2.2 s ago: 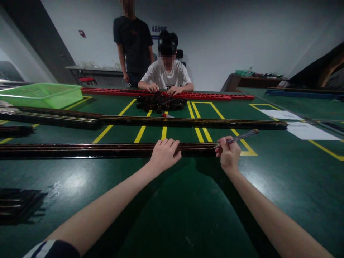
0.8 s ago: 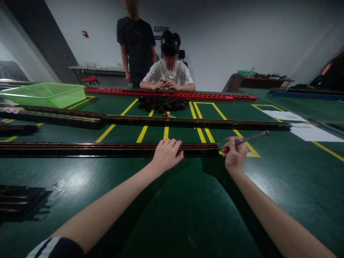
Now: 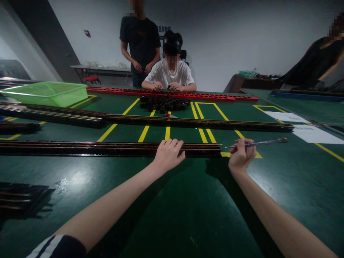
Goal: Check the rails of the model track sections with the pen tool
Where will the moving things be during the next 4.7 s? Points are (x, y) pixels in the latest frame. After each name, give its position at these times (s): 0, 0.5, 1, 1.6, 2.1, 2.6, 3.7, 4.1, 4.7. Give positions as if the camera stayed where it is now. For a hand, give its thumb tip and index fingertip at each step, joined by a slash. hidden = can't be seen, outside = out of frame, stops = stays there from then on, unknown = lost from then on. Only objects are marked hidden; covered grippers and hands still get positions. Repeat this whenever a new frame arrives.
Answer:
pen tool with translucent handle: (257, 143) (227, 154) (203, 159) (202, 154) (215, 152) (192, 156) (184, 155) (195, 148) (193, 151)
long black model track section: (96, 149) (91, 149) (89, 149) (84, 152) (88, 153) (96, 153) (115, 154) (125, 152) (135, 151)
left hand: (185, 150)/(183, 143) (180, 149)/(178, 143) (179, 149)/(179, 144) (183, 155)/(182, 147) (173, 146)/(169, 148) (179, 147)/(173, 150) (175, 148)/(171, 152) (167, 144)/(162, 148) (182, 147)/(175, 148)
right hand: (241, 139)/(236, 142) (212, 143)/(208, 143) (195, 149)/(196, 150) (197, 143)/(199, 148) (211, 143)/(211, 147) (190, 145)/(192, 150) (181, 147)/(184, 150) (194, 142)/(195, 147) (191, 143)/(194, 146)

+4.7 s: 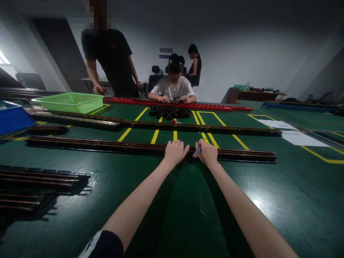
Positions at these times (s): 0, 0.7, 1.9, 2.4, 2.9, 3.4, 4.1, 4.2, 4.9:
pen tool with translucent handle: (198, 150) (199, 151) (196, 152) (196, 150) (194, 152) (196, 151) (189, 155) (191, 154) (199, 151)
long black model track section: (149, 150) (160, 150) (181, 151) (187, 151) (192, 151) (195, 152) (202, 152) (203, 152) (214, 153)
left hand: (189, 146)/(182, 148) (167, 141)/(165, 149) (172, 142)/(168, 147) (174, 143)/(171, 147) (171, 140)/(168, 147) (171, 142)/(170, 148) (174, 142)/(172, 146) stops
right hand: (197, 143)/(199, 147) (199, 143)/(200, 147) (195, 143)/(196, 148) (196, 143)/(197, 148) (192, 143)/(194, 148) (195, 143)/(196, 147) (188, 145)/(190, 149) (189, 145)/(190, 149) (198, 143)/(200, 147)

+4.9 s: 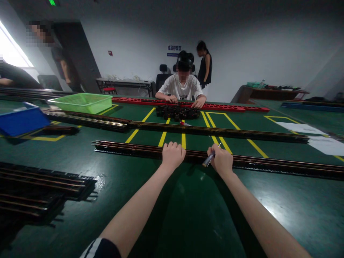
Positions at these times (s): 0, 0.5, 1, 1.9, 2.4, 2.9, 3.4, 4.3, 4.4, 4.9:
pen tool with translucent handle: (210, 158) (203, 156) (211, 157) (206, 156) (205, 154) (212, 153) (205, 160) (209, 153) (210, 152) (206, 156)
long black model track section: (228, 161) (230, 161) (239, 162) (240, 160) (242, 159) (251, 160) (252, 161) (262, 162) stops
right hand: (210, 149)/(211, 153) (202, 149)/(204, 153) (211, 149)/(212, 153) (201, 148)/(204, 152) (202, 147)/(205, 151) (212, 147)/(213, 151) (200, 149)/(201, 153) (208, 145)/(208, 150) (209, 145)/(209, 150) (202, 146)/(205, 151)

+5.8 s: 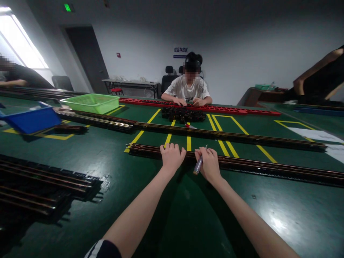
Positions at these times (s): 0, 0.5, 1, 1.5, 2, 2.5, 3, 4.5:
pen tool with translucent handle: (199, 163) (203, 160) (204, 163) (205, 165) (206, 165) (209, 165) (176, 148) (157, 146)
long black model track section: (277, 171) (276, 170) (248, 165) (238, 162) (231, 160) (235, 162) (223, 161) (216, 160)
left hand: (182, 147)/(179, 149) (169, 142)/(169, 144) (130, 142)/(133, 140) (134, 142)/(139, 143) stops
right hand: (197, 152)/(196, 155) (200, 151)/(201, 156) (200, 153)/(201, 157) (199, 154)/(203, 159) (201, 155)/(204, 157) (200, 158)/(205, 156) (163, 140)/(160, 143) (145, 146)/(146, 149)

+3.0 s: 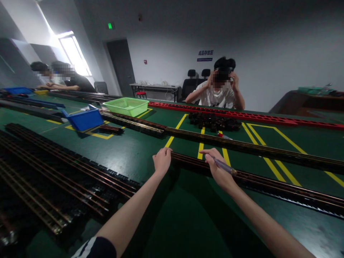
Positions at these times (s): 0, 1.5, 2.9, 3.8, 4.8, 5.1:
pen tool with translucent handle: (220, 164) (195, 157) (200, 155) (207, 157) (210, 156) (212, 156)
long black model track section: (288, 191) (275, 187) (276, 189) (280, 190) stops
right hand: (205, 153)/(199, 155) (183, 157)/(183, 159) (188, 155)/(187, 158) (193, 158)/(193, 161) (197, 157)/(197, 161) (198, 157)/(198, 161)

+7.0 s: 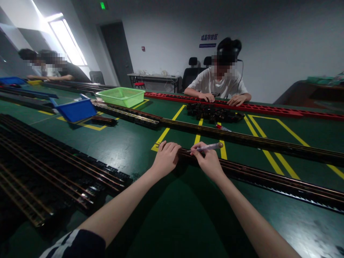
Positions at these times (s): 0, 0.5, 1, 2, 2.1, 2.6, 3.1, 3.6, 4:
long black model track section: (275, 183) (271, 180) (269, 180) (270, 181) (270, 181) (269, 180) (268, 181) (263, 179) (259, 177)

